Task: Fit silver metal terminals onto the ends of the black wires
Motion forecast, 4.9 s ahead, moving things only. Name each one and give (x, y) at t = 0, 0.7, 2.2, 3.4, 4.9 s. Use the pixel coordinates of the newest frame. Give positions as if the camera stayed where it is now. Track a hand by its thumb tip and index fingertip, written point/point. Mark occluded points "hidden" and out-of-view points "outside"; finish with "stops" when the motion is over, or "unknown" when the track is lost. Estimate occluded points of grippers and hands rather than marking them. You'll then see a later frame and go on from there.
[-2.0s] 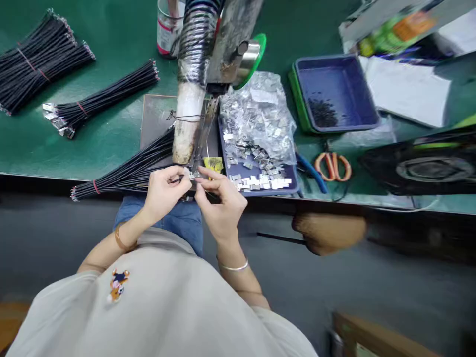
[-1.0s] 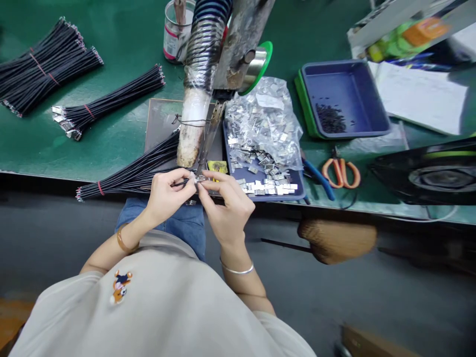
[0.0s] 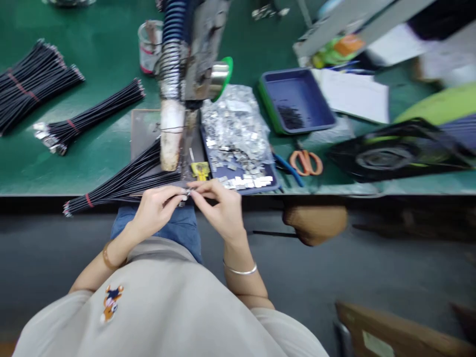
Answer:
black wire: (173, 198) (155, 192) (165, 187) (169, 217) hidden
silver metal terminal: (187, 192) (184, 185) (181, 182) hidden hidden
left hand: (183, 196)/(186, 200) (177, 193)/(171, 195) (184, 182)/(179, 191) (182, 218)/(185, 219) unknown
right hand: (191, 191)/(192, 196) (196, 192)/(190, 192) (189, 190)/(189, 196) (222, 192)/(225, 193) unknown

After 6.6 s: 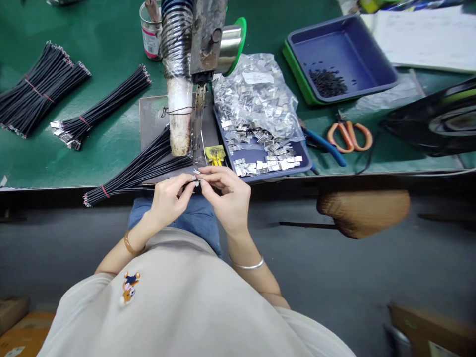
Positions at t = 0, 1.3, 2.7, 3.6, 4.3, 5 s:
black wire: (182, 187) (174, 180) (178, 174) (178, 175) (178, 173) (186, 187)
left hand: (195, 184)/(198, 184) (197, 178)/(192, 181) (195, 171)/(193, 178) (193, 169)/(194, 173) (194, 170)/(193, 175) (197, 183)/(204, 185)
right hand: (201, 181)/(197, 183) (208, 182)/(205, 183) (203, 179)/(199, 186) (202, 175)/(199, 180) (201, 173)/(199, 177) (208, 171)/(213, 177)

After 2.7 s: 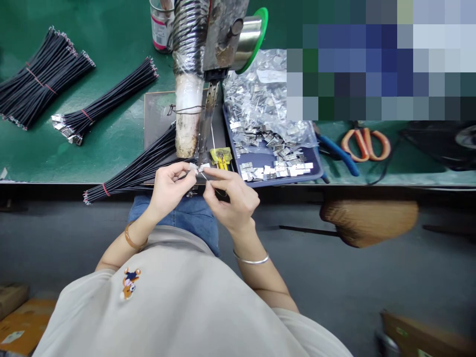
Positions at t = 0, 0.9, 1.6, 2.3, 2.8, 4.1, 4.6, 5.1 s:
black wire: (181, 176) (181, 177) (181, 175) (189, 190) (183, 188) (179, 178) (180, 175) (180, 174)
silver metal terminal: (203, 169) (203, 168) (203, 168) (205, 182) (202, 185) (202, 172) (203, 167) (202, 166)
left hand: (199, 173)/(196, 180) (198, 171)/(198, 175) (199, 172)/(197, 177) (201, 186)/(207, 188) (204, 190)/(198, 192) (206, 178)/(199, 181) (201, 173)/(197, 176) (197, 173)/(197, 176)
right hand: (207, 182)/(203, 189) (206, 178)/(203, 183) (206, 176)/(203, 180) (213, 174)/(218, 180) (208, 182)/(206, 189) (208, 181)/(206, 185) (205, 178)/(206, 185) (205, 178)/(203, 185)

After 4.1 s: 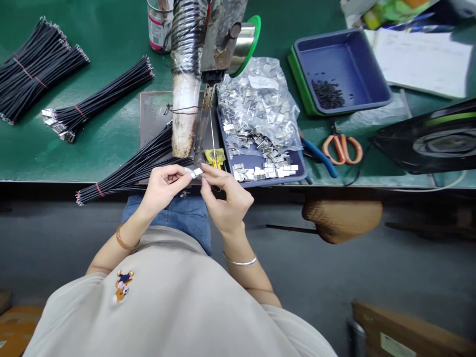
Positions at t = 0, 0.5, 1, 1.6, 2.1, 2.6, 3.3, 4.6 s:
black wire: (175, 178) (175, 174) (175, 173) (180, 183) (166, 168) (167, 163) (186, 184) (185, 185)
silver metal terminal: hidden hidden hidden hidden hidden hidden (237, 182) (199, 178)
left hand: (202, 177)/(194, 180) (196, 173)/(192, 176) (192, 172)/(193, 176) (193, 185)/(194, 191) (175, 173)/(177, 170) (171, 168)/(176, 170) (193, 184)/(196, 186) (198, 188)/(199, 191)
right hand: (203, 180)/(202, 184) (201, 178)/(201, 185) (200, 177)/(198, 184) (217, 178)/(214, 181) (262, 153)/(266, 159) (245, 154)/(248, 158) (238, 168)/(247, 178) (202, 185)/(199, 190)

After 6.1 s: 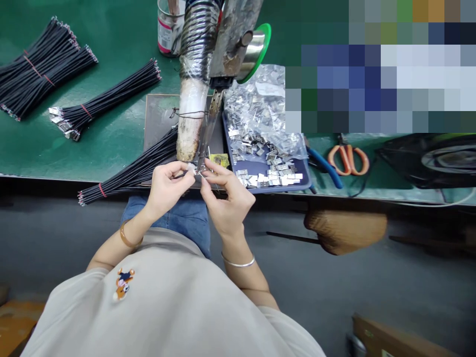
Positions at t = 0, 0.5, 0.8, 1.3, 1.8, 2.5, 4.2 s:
black wire: (179, 176) (178, 176) (179, 178) (180, 182) (177, 191) (175, 186) (175, 193)
silver metal terminal: (200, 170) (199, 171) (199, 173) (201, 179) (201, 185) (192, 183) hidden
left hand: (195, 174)/(194, 178) (195, 176)/(195, 179) (195, 179)/(195, 182) (200, 184)/(195, 189) (197, 194)/(197, 196) (198, 188)/(192, 190) (194, 196)/(198, 197)
right hand: (203, 180)/(202, 185) (202, 178)/(200, 182) (203, 178)/(201, 184) (203, 185)/(201, 189) (207, 182)/(209, 185) (231, 189)/(233, 183) (236, 181)/(239, 181)

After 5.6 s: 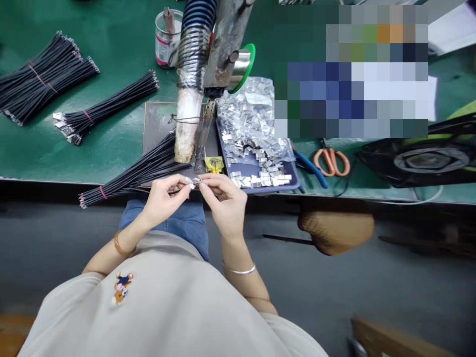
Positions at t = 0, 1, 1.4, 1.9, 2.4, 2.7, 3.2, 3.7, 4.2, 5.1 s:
black wire: (177, 188) (176, 190) (175, 186) (175, 181) (178, 177) (179, 180) (179, 182) (181, 189) (177, 188) (177, 182)
silver metal terminal: (196, 180) (191, 183) (195, 181) (195, 176) (197, 172) (197, 174) (197, 177) (203, 188) (201, 181) (195, 176)
left hand: (195, 188)/(192, 191) (194, 190)/(195, 183) (197, 186)/(194, 187) (196, 180)/(192, 184) (195, 176)/(193, 179) (194, 179)/(193, 183) (194, 182)/(195, 185) (199, 191)/(195, 193) (193, 183)/(193, 192) (191, 178)/(190, 186)
right hand: (199, 184)/(198, 188) (196, 187)/(193, 189) (202, 190)/(199, 189) (198, 188)/(198, 192) (200, 180)/(200, 184) (200, 181)/(200, 185) (202, 183)/(201, 188) (208, 180)/(210, 184) (211, 185)/(213, 185) (200, 186)/(199, 192)

